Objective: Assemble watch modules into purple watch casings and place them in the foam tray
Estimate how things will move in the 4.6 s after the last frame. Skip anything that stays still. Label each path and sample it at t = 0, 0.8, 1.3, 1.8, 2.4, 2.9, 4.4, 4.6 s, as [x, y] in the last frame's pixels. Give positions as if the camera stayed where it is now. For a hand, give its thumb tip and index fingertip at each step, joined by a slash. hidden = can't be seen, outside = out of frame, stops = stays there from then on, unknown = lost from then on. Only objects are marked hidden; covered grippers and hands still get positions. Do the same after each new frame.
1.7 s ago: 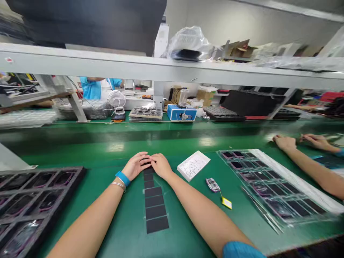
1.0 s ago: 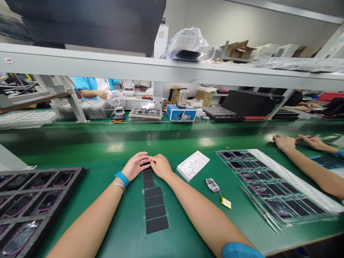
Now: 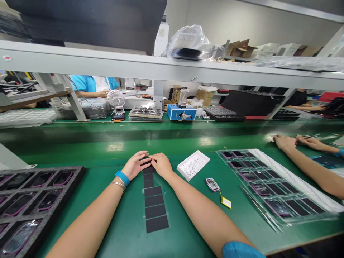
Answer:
right hand: [153, 159]/[147, 157] [152, 159]/[148, 157] [153, 158]/[151, 159] stops

